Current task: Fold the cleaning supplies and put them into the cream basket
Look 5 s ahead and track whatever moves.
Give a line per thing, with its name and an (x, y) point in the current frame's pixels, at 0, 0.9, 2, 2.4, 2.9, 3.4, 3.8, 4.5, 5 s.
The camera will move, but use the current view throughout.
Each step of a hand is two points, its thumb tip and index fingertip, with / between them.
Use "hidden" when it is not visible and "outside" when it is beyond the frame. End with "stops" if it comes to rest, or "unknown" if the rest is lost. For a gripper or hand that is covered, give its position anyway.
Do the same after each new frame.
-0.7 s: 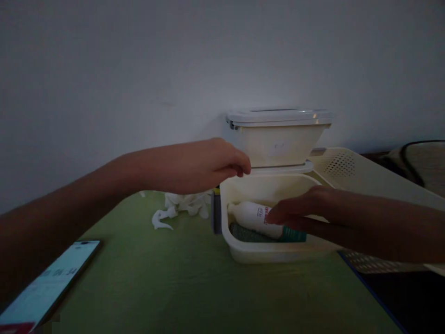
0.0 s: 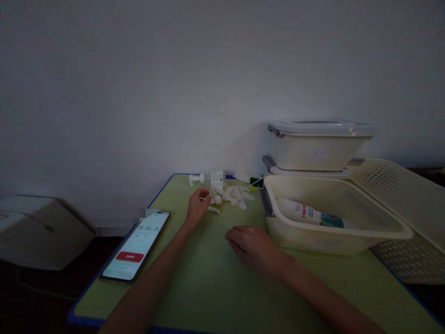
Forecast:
white trigger spray nozzle: (212, 203) (214, 212) (213, 208) (213, 207) (207, 211) stops
yellow and green sponge: (256, 184) (256, 184) (256, 184) (256, 184) (254, 180) (252, 176) (225, 202) (232, 218) (225, 211)
left hand: (210, 196)/(210, 193) (220, 212)/(214, 204) (216, 205)/(213, 201) (216, 202)/(212, 191) (259, 193)/(265, 183) (252, 181)/(249, 172) (220, 199)/(229, 199) (236, 229)/(228, 207) (225, 220)/(223, 209)
right hand: (234, 240)/(231, 247) (230, 230)/(221, 227) (232, 230)/(222, 219) (229, 232)/(222, 227) (230, 234)/(222, 227) (231, 234)/(223, 230) (223, 231)/(234, 201) (227, 229)/(237, 207) (233, 220)/(238, 209)

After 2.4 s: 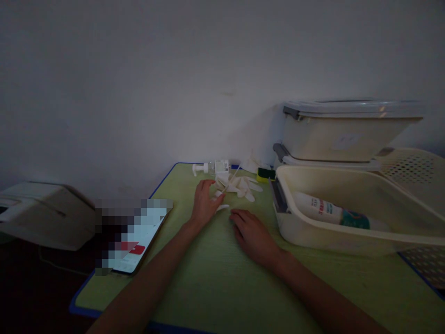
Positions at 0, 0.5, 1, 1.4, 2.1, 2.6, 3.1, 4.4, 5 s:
yellow and green sponge: (266, 175) (264, 171) (262, 166) (233, 195) (240, 212) (232, 204) (239, 211) (234, 211) (214, 190)
left hand: (222, 193)/(217, 182) (269, 185)/(275, 174) (262, 171)/(259, 161) (227, 191)/(237, 192) (245, 226)/(235, 200) (232, 214)/(230, 202) (237, 219)/(233, 201) (240, 218)/(231, 204) (211, 198)/(215, 177)
right hand: (236, 226)/(229, 220) (237, 228)/(228, 220) (238, 228)/(229, 223) (230, 225)/(242, 193) (234, 224)/(246, 201) (241, 215)/(247, 203) (242, 214)/(248, 198) (239, 213)/(235, 211) (226, 195)/(215, 182)

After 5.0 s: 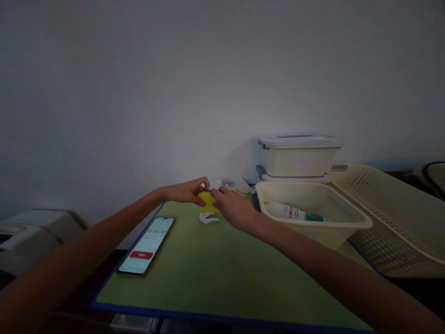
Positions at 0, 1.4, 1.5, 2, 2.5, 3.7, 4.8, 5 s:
white trigger spray nozzle: (207, 218) (207, 218) (207, 218) (207, 218) (207, 218) (207, 218) (214, 212) (215, 212)
yellow and green sponge: (207, 199) (304, 187) (307, 189) (307, 204) (304, 208) stops
left hand: (205, 205)/(208, 191) (294, 192)/(299, 186) (296, 194)/(304, 189) (301, 207)/(314, 198) (295, 203)/(301, 201) (262, 176)/(262, 175) (216, 213)/(214, 205) (217, 213)/(216, 206)
right hand: (216, 203)/(208, 195) (316, 190)/(311, 182) (320, 193)/(311, 184) (315, 205)/(307, 197) (322, 202)/(313, 199) (332, 186)/(321, 184) (224, 207)/(224, 200) (227, 209)/(222, 199)

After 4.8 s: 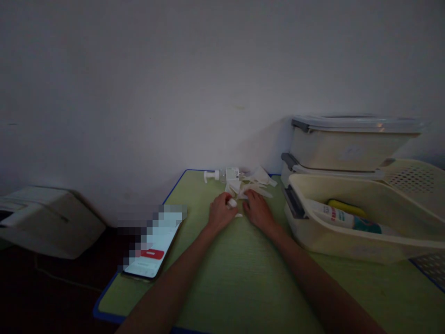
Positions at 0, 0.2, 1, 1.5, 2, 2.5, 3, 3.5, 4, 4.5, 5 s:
white trigger spray nozzle: (232, 206) (233, 205) (225, 195) (215, 195) (219, 196) (223, 198) (213, 200) stops
white rubber glove: (250, 189) (250, 189) (250, 189) (248, 190) (243, 195) (250, 203) (264, 228) (253, 225) (246, 233) (245, 242) (236, 235)
left hand: (234, 207)/(232, 198) (236, 207)/(234, 198) (230, 195)/(223, 186) (219, 196)/(217, 188) unknown
right hand: (243, 200)/(242, 192) (247, 203)/(241, 191) (242, 204)/(235, 196) (241, 203)/(239, 191) (236, 208)/(237, 206) (237, 215)/(238, 209) (262, 241)/(257, 246) (264, 241)/(258, 235) (271, 247)/(264, 250) (279, 247)/(269, 243) (276, 244)/(264, 233)

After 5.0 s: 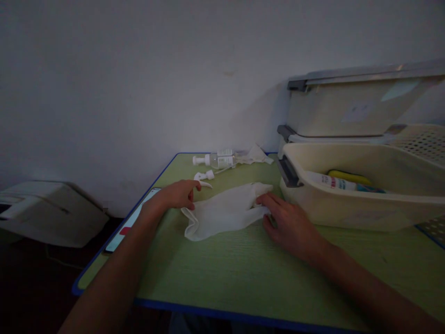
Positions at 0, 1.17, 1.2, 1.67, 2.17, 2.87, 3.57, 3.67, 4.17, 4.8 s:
white rubber glove: (227, 211) (209, 198) (208, 196) hidden (203, 236) (219, 220) (231, 234) stops
left hand: (192, 206)/(200, 193) (211, 163)/(218, 165) (209, 163)/(218, 164) (203, 196)/(207, 189) (206, 192)/(209, 184) (259, 226)/(260, 214) (263, 240)/(260, 207) (263, 238)/(259, 207) (204, 194)/(196, 195) (204, 198)/(196, 200)
right hand: (269, 216)/(256, 206) (227, 181)/(217, 178) (226, 176)/(215, 172) (211, 101)/(176, 65) (299, 227)/(294, 215) (282, 234)/(257, 227) (255, 239)/(260, 212) (253, 240)/(261, 212) stops

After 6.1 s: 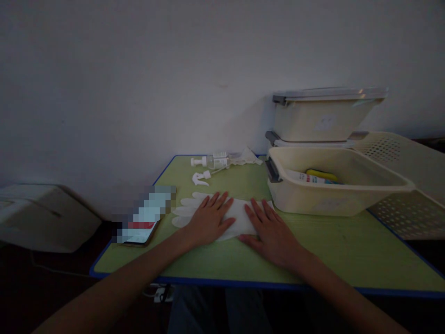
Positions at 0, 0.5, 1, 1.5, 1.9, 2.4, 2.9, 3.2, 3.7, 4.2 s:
left hand: (233, 218)/(232, 200) (223, 219)/(223, 199) (197, 219)/(200, 213) (194, 240)/(199, 241) (191, 242)/(196, 245) (191, 242)/(198, 242) (190, 240)/(199, 241) (190, 241)/(199, 241) (190, 243)/(198, 241) (220, 204)/(223, 202)

